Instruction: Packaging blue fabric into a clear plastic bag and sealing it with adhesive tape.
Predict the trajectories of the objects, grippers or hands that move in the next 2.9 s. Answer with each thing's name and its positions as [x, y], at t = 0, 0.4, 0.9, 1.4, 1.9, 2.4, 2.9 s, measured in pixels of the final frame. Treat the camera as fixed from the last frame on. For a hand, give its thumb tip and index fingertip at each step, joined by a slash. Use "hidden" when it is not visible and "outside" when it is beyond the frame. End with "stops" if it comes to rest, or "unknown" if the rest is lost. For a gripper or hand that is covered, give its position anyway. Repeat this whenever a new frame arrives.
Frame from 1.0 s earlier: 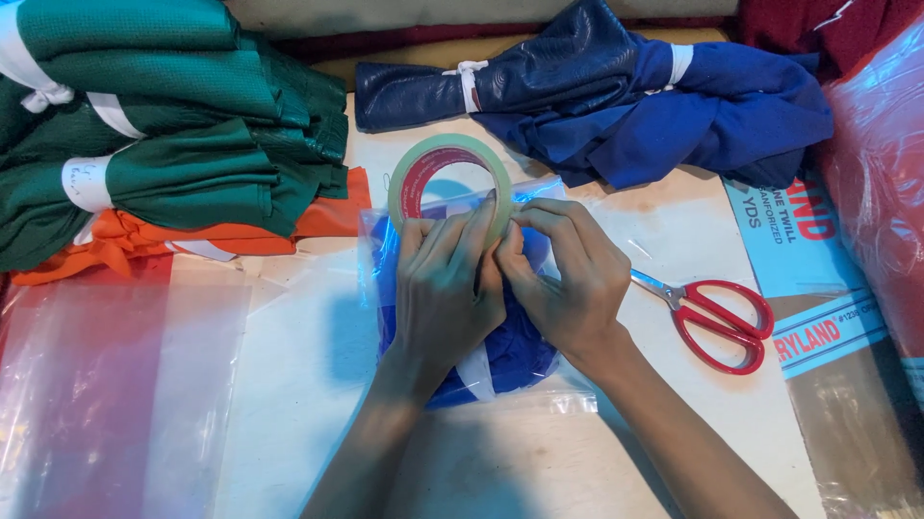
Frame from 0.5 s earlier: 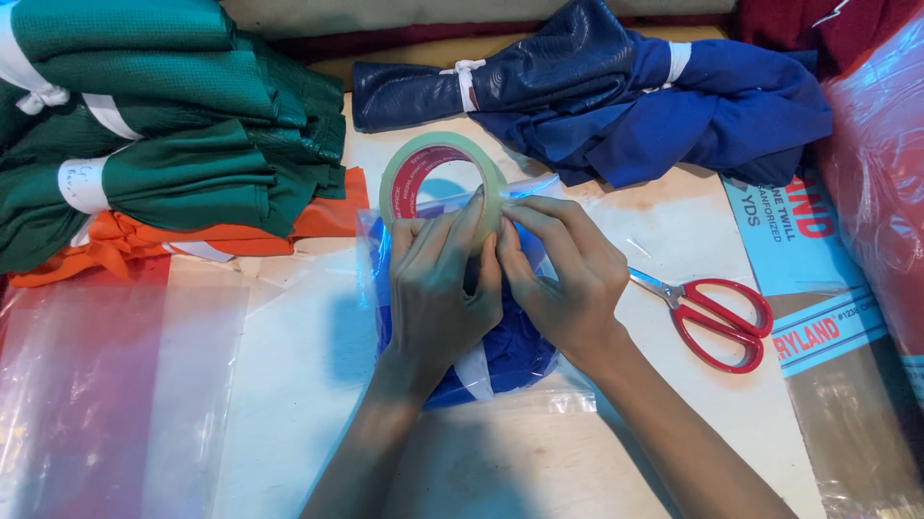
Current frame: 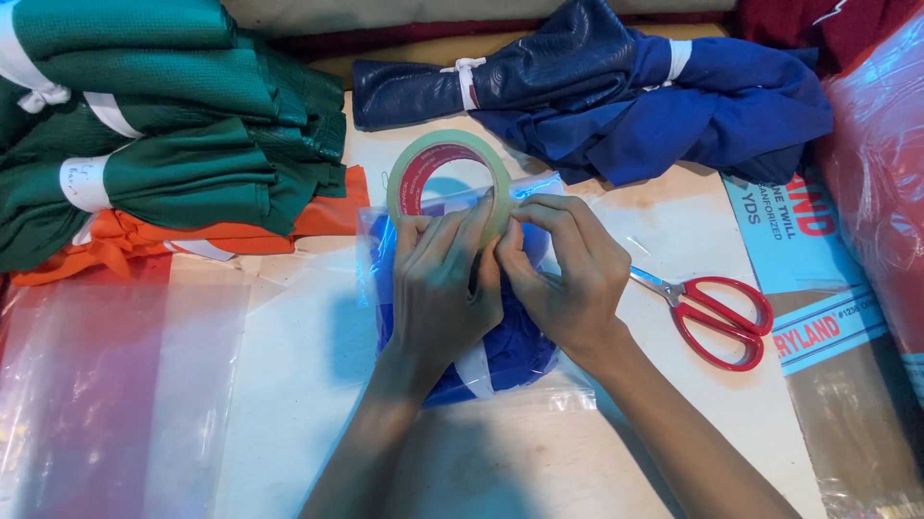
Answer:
left hand: [491, 233]/[499, 194] [490, 227]/[490, 191] [485, 231]/[484, 188] [485, 234]/[489, 196] [478, 228]/[477, 189] [482, 233]/[484, 193] [483, 233]/[468, 191]
right hand: [516, 209]/[514, 211] [508, 206]/[502, 206] [505, 210]/[501, 205] [509, 214]/[509, 212] [503, 209]/[503, 202] [510, 211]/[510, 210] [495, 219]/[509, 207]

